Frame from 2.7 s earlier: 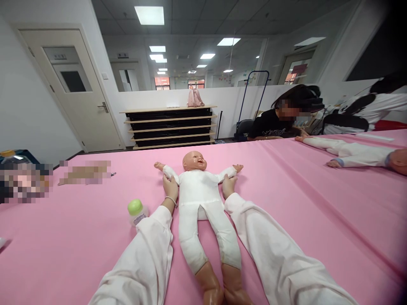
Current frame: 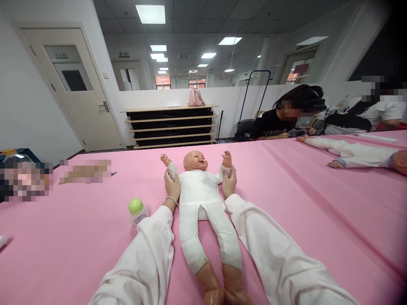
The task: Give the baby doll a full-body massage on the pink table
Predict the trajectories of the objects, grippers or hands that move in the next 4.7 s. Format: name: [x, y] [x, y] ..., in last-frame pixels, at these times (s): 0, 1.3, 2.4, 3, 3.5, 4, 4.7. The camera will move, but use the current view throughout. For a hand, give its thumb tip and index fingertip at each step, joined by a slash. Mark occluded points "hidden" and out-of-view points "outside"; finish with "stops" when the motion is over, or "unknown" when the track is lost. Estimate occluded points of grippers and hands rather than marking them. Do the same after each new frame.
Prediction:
right hand: [225, 170]/[228, 164] [221, 170]/[224, 163] [223, 169]/[227, 163] [209, 175]/[209, 167] [229, 170]/[234, 169] [219, 174]/[223, 163] [225, 172]/[229, 169]

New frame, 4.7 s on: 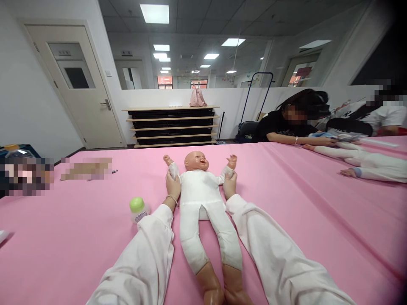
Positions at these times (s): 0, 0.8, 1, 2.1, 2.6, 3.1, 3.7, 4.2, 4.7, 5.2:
left hand: [176, 175]/[172, 169] [179, 174]/[175, 166] [182, 177]/[186, 168] [175, 174]/[170, 170] [182, 177]/[187, 168] [172, 174]/[167, 170] [181, 178]/[185, 166] [164, 176]/[155, 174] [152, 181]/[141, 179] [151, 181]/[145, 178]
right hand: [226, 173]/[230, 170] [219, 175]/[220, 164] [215, 178]/[207, 170] [228, 173]/[233, 170] [213, 178]/[205, 171] [230, 173]/[236, 169] [214, 179]/[207, 171] [238, 176]/[246, 174] [241, 286]/[238, 246] [237, 304]/[236, 280]

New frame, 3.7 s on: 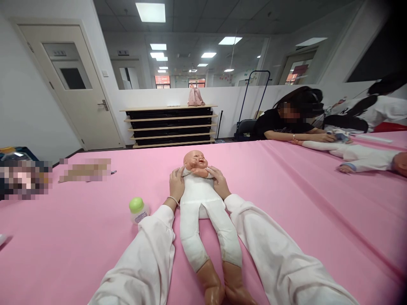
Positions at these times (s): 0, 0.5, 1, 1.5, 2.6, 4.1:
left hand: [180, 177]/[184, 166] [163, 176]/[154, 174] [152, 181]/[140, 179] [150, 181]/[144, 179] [151, 182]/[145, 179] [154, 174]/[147, 171]
right hand: [213, 178]/[206, 170] [236, 174]/[245, 172] [241, 282]/[237, 244] [237, 300]/[236, 277] [233, 300]/[234, 286] [277, 245]/[270, 235]

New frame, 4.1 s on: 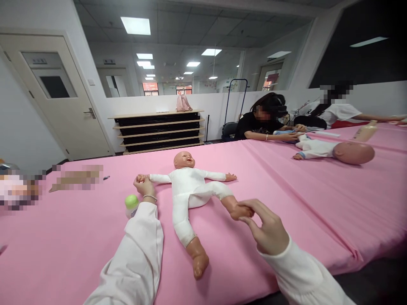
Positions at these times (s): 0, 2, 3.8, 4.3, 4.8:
left hand: [148, 174]/[141, 172] [162, 165]/[150, 159] [174, 175]/[179, 164] [154, 180]/[149, 178] [170, 168]/[168, 157]
right hand: [244, 213]/[238, 207] [227, 197]/[221, 191] [193, 222]/[185, 223] [233, 260]/[227, 253] [212, 210]/[204, 207]

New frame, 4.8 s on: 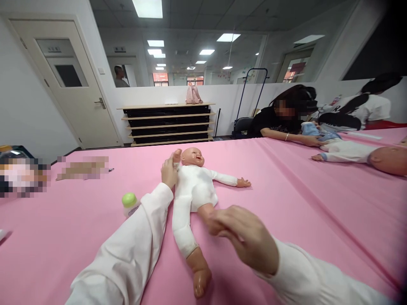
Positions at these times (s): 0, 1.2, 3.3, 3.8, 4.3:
left hand: [175, 165]/[174, 153] [162, 169]/[155, 160] [181, 175]/[186, 163] unknown

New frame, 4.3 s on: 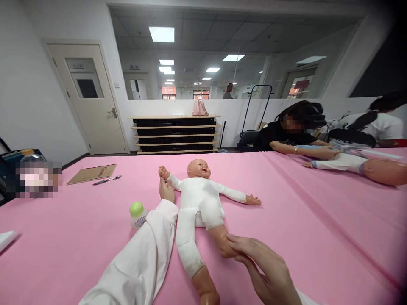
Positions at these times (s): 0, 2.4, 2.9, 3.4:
left hand: [169, 180]/[160, 172] [180, 176]/[175, 166] [164, 185]/[151, 184] [162, 195]/[150, 193]
right hand: [241, 252]/[230, 243] [231, 258]/[217, 250] unknown

